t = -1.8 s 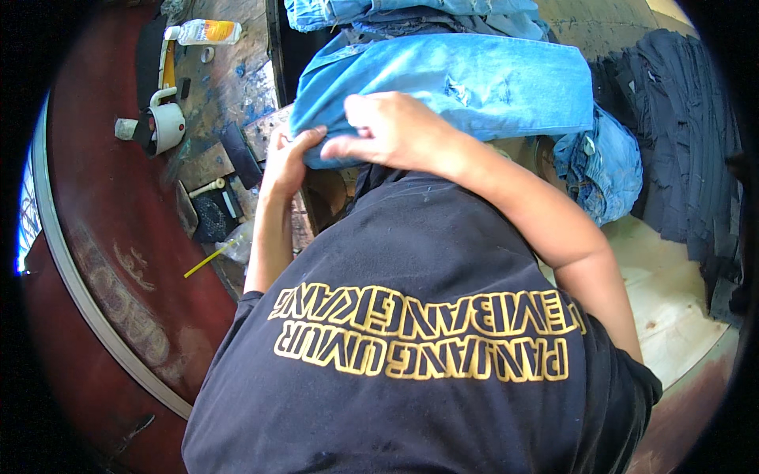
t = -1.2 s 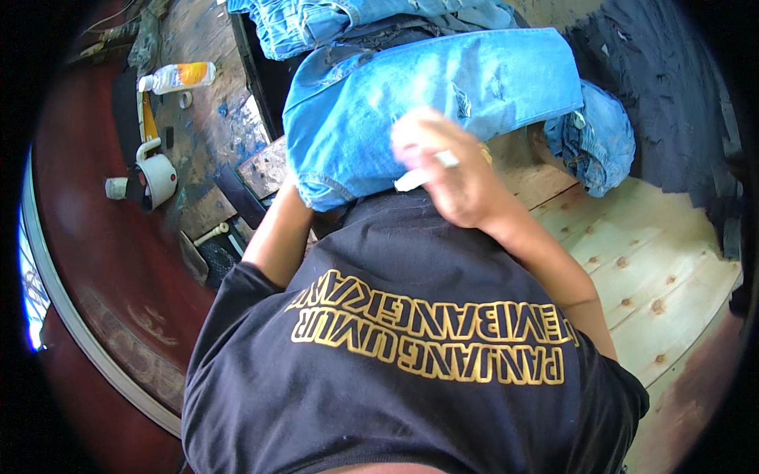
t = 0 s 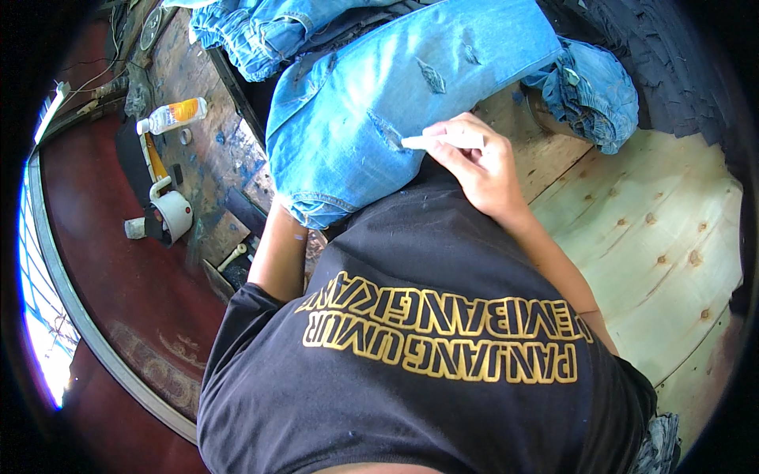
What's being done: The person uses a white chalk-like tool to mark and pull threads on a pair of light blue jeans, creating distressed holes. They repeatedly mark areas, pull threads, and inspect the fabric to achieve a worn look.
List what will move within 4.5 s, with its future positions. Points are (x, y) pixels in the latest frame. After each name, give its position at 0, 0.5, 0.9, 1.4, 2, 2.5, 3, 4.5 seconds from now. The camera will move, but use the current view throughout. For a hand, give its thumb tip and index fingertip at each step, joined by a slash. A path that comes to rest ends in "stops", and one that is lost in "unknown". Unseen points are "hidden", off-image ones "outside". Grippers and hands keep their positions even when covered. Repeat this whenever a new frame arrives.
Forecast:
light blue ripped jeans: (403, 95) (405, 95) (403, 92) (424, 70) (428, 61) stops
white-handled blade tool: (442, 141) (447, 128) (486, 89) (486, 85) (486, 81) (486, 80) (489, 67) (470, 75)
left hand: (306, 126)/(346, 120) (305, 126)/(346, 120) (281, 135)/(314, 127) (353, 63)/(354, 75) (407, 92)/(399, 103) (421, 102)/(417, 96) (415, 115)/(424, 98) (370, 119)/(387, 85)
right hand: (441, 135)/(433, 128) (437, 129)/(432, 127) (469, 91)/(465, 98) (419, 110)/(434, 107) (492, 50)/(466, 84) (484, 63)/(468, 91) (496, 72)/(487, 69) (475, 77)/(468, 73)

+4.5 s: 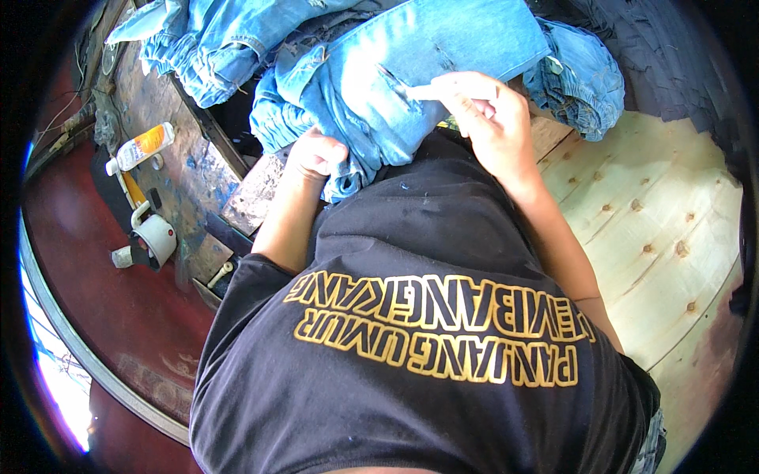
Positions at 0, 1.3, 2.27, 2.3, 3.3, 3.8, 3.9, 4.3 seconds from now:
light blue ripped jeans: (397, 71) (406, 60) (416, 53) (418, 53) (402, 63) stops
white-handled blade tool: (441, 91) hidden hidden hidden (463, 50) (469, 46) stops
left hand: (336, 142)/(353, 100) (371, 72)/(384, 75) (408, 69)/(409, 66) (408, 68)/(410, 66) (420, 74)/(428, 96) (418, 72)/(425, 99) (420, 71)/(425, 100) (427, 75)/(433, 109)
right hand: (447, 95)/(439, 89) (435, 104)/(440, 106) (441, 65)/(433, 58) (440, 65)/(430, 59) (444, 66)/(442, 74) (449, 56)/(450, 66) stops

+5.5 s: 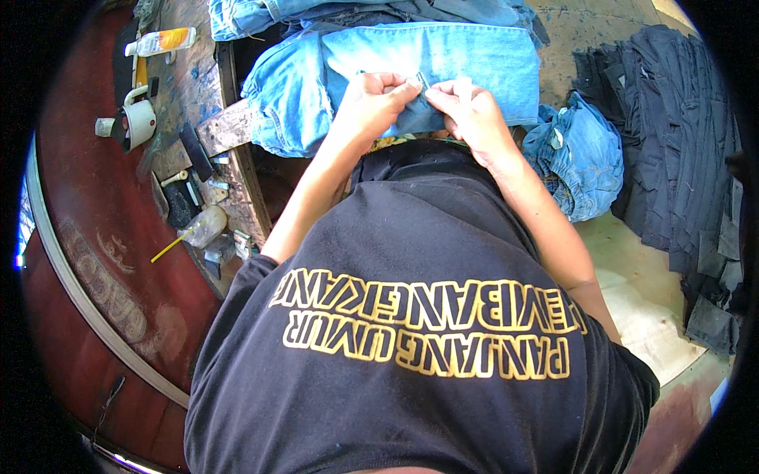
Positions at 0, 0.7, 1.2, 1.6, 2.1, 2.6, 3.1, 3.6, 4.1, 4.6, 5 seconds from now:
light blue ripped jeans: (397, 69) (399, 74) (414, 79) (408, 80) (416, 73) (395, 81) (395, 80) (394, 78) (399, 77) (403, 85) (501, 84)
white-handled blade tool: (463, 87) (476, 89) (435, 86) (393, 85) (329, 90) (442, 88) (468, 96) (456, 96) (453, 101) (560, 50) (641, 112)
left hand: (416, 79)/(412, 93) (398, 89)/(391, 120) (270, 112)/(269, 125) (247, 98)/(268, 87) (293, 66)/(320, 66) (296, 67)/(321, 69) (298, 67)/(323, 71) (303, 67)/(328, 71) (310, 66)/(335, 69) (261, 96)/(282, 91) (400, 44)/(406, 44)
right hand: (433, 93)/(430, 98) (441, 95)/(441, 93) (273, 127)/(294, 109) (220, 163)/(220, 141) (316, 77)/(318, 85) (460, 84)/(461, 81) (462, 98)/(464, 95) (461, 101)/(465, 96) (459, 104)/(457, 99) (543, 42)/(549, 48) (635, 108)/(644, 113)

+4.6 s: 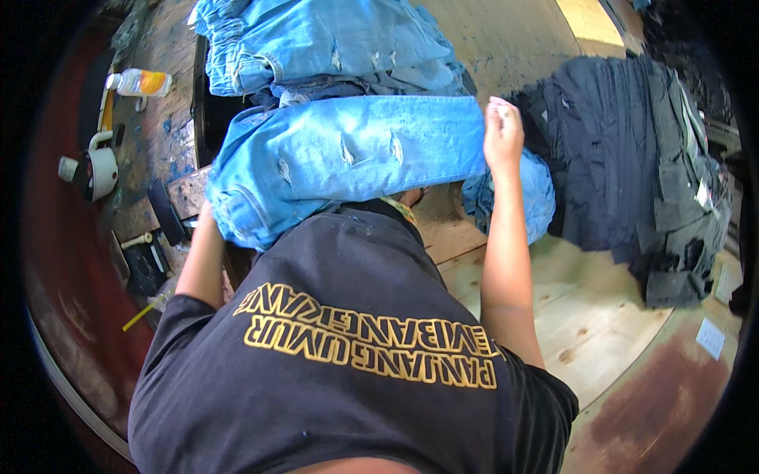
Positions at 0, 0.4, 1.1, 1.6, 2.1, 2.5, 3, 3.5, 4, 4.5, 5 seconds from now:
light blue ripped jeans: (350, 148) (438, 139) outside (310, 17) stops
white-handled blade tool: (502, 110) (566, 142) (621, 74) (463, 182) (504, 209) (522, 216) (506, 145) (434, 202) (435, 93) (428, 105) (414, 163)
light blue elastic-waist jeans: (528, 196) (528, 196) (528, 196) (528, 196) (528, 196) (599, 223) (559, 184) (495, 145) (408, 142) (368, 148) (356, 137)
left hand: (236, 158)/(256, 155) (376, 115)/(376, 114) unknown
right hand: (489, 106)/(492, 109) (561, 140)/(569, 142) (615, 69)/(621, 78) (456, 183)/(463, 182) (497, 219)/(508, 215) (515, 223)/(523, 220) (498, 165)/(516, 152) (429, 217)/(441, 199) (427, 107)/(438, 94) (426, 94)/(416, 96) (399, 161)/(407, 153)

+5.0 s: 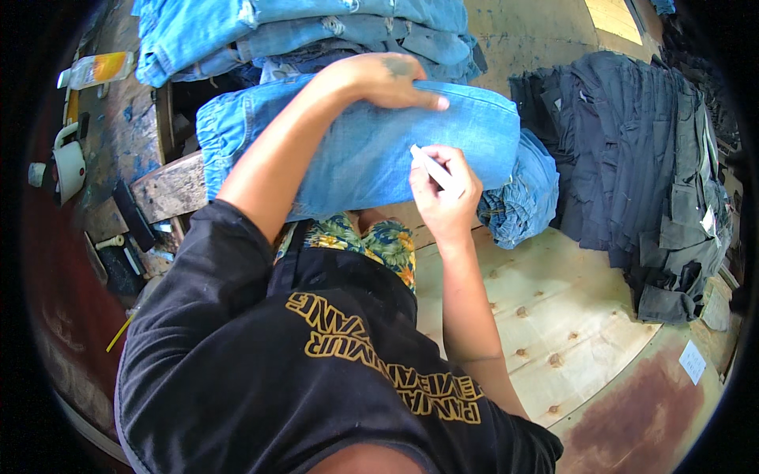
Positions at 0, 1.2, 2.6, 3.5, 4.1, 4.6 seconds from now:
white-handled blade tool: (434, 169) (429, 166) (435, 183) (439, 142) (438, 144) (435, 148)
light blue elastic-waist jeans: (368, 148) (369, 166) (370, 165) (367, 170) (367, 174) (366, 176)
left hand: (443, 99)/(420, 80) (431, 77)/(416, 76) stops
right hand: (415, 166)/(426, 156) (423, 146)/(426, 140) (427, 161)/(434, 158) (428, 120)/(433, 119) stops

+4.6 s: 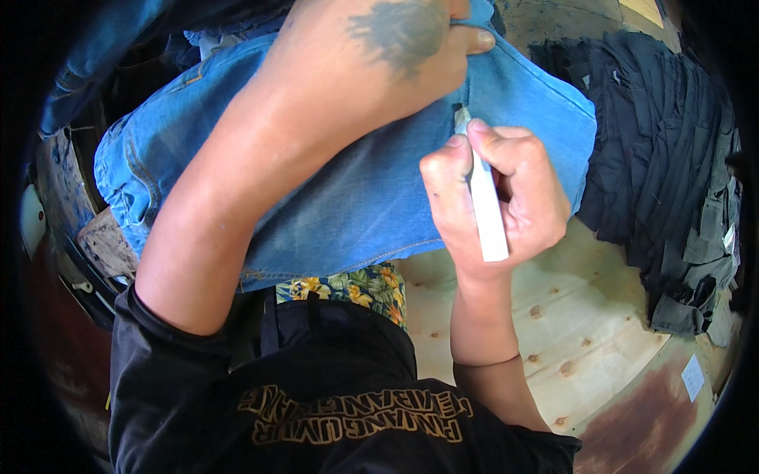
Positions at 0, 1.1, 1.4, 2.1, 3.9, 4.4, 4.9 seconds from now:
white-handled blade tool: (483, 190) (628, 145) (479, 285) (317, 145) (322, 180) (327, 192) (326, 206)
light blue elastic-waist jeans: (362, 172) (395, 168) (363, 175) (293, 173) (265, 154) stops
left hand: (472, 37)/(436, 40) (265, 98)/(252, 73) (362, 72)/(312, 30) (333, 31)/(322, 31) (326, 4)/outside (329, 5)/(295, 5) (327, 9)/(290, 5)
right hand: (462, 136)/(475, 140) (623, 108)/(613, 99) (444, 230)/(475, 209) (305, 95)/(298, 96) (312, 125)/(310, 128) (315, 130)/(313, 131) (315, 145)/(312, 150)

